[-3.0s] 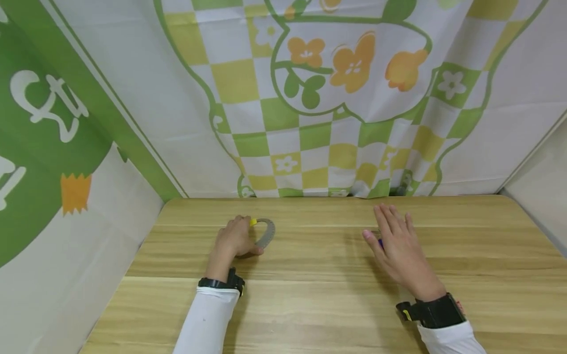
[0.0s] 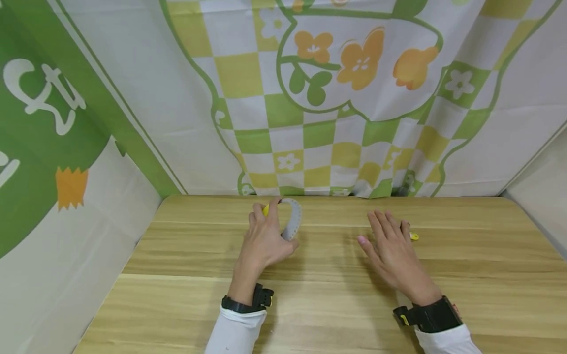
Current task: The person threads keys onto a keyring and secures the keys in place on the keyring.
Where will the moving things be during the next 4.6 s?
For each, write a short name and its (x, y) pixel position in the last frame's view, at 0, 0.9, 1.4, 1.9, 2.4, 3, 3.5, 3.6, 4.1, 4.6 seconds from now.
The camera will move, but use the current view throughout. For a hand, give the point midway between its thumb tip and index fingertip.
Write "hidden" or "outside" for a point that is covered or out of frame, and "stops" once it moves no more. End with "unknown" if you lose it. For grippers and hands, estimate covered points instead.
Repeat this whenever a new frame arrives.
key with red tag: hidden hidden (392, 247) (392, 247) (393, 249) (391, 246) (389, 234) (386, 234) (360, 229) (360, 226)
right hand: (355, 225) (368, 221) (385, 233) (384, 238) (383, 244) (383, 242) (382, 220) (381, 216) (361, 213) (355, 208)

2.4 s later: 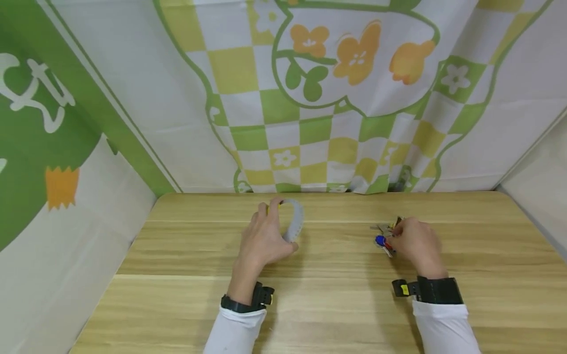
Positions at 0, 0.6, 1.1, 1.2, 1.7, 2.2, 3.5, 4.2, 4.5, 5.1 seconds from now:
key with red tag: (390, 245) (388, 242) (386, 230) (383, 230) (357, 226) (358, 223) (340, 234) (342, 235) stops
right hand: (380, 240) (380, 238) (379, 216) (378, 212) (358, 210) (352, 204) (337, 214) (337, 218) (335, 223) (334, 223)

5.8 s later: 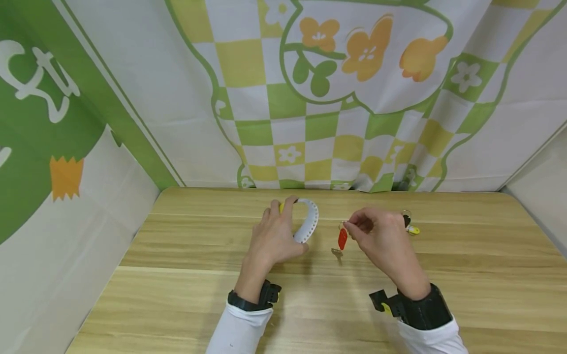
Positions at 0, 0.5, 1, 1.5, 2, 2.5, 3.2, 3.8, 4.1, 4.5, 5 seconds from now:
perforated metal keyring plate with yellow handle: (303, 219) (309, 222) (318, 231) (322, 234) (322, 237) (321, 238) (321, 239) (321, 241) (321, 240) (321, 239) (320, 235)
key with red tag: (342, 241) (346, 243) (345, 244) (342, 246) (341, 246) (338, 250) (338, 252) (340, 252) (339, 252) (338, 252) (338, 245)
left hand: (295, 219) (299, 222) (307, 229) (310, 233) (309, 237) (308, 238) (308, 240) (308, 239) (308, 238) (308, 240) (308, 235)
right hand: (339, 224) (340, 228) (339, 229) (336, 230) (335, 232) (334, 235) (334, 235) (334, 236) (334, 237) (333, 235) (334, 229)

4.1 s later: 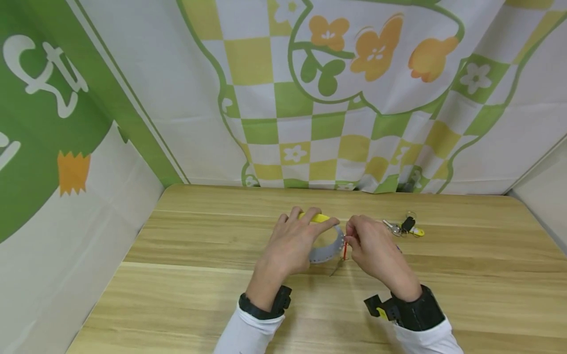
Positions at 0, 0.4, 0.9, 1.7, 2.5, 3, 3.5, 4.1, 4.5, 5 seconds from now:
key with red tag: (344, 253) (343, 252) (343, 245) (342, 244) (344, 240) (343, 240) (342, 242) (346, 238) (342, 244) (345, 243)
right hand: (339, 237) (338, 235) (339, 229) (334, 225) (336, 223) (335, 222) (336, 219) (341, 218) (341, 220) (339, 222)

